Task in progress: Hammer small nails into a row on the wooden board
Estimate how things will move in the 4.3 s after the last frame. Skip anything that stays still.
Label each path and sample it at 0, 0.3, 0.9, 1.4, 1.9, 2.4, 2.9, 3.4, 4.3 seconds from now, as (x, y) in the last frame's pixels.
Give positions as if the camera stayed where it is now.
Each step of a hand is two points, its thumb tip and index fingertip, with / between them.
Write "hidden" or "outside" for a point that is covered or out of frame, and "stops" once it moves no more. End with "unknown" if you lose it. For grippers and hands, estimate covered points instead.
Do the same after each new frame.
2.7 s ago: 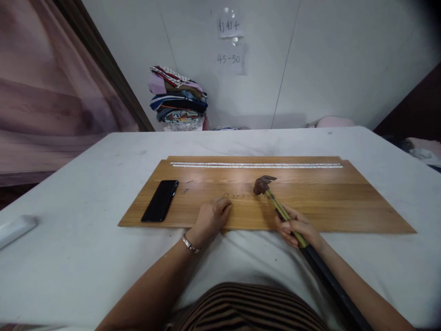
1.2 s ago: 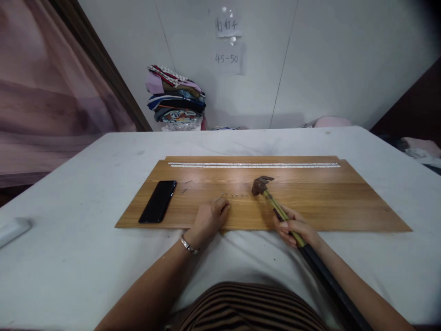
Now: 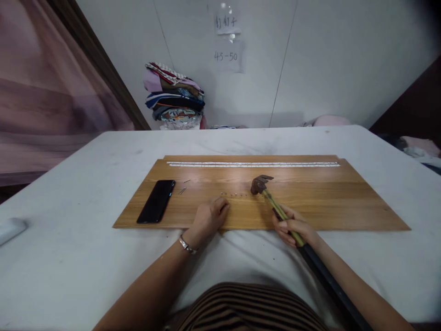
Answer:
claw hammer with yellow and black handle: (298, 239) (297, 239) (299, 241) (298, 240) (297, 238) (295, 237) (295, 237) (295, 237) (289, 235)
right hand: (279, 225)/(277, 218) (280, 224)/(273, 214) (278, 224)/(275, 217) (279, 224)/(277, 221) (279, 223)/(274, 215) (277, 223)/(273, 215) (277, 222)/(271, 212) (277, 224)/(269, 214) (270, 216)/(269, 206)

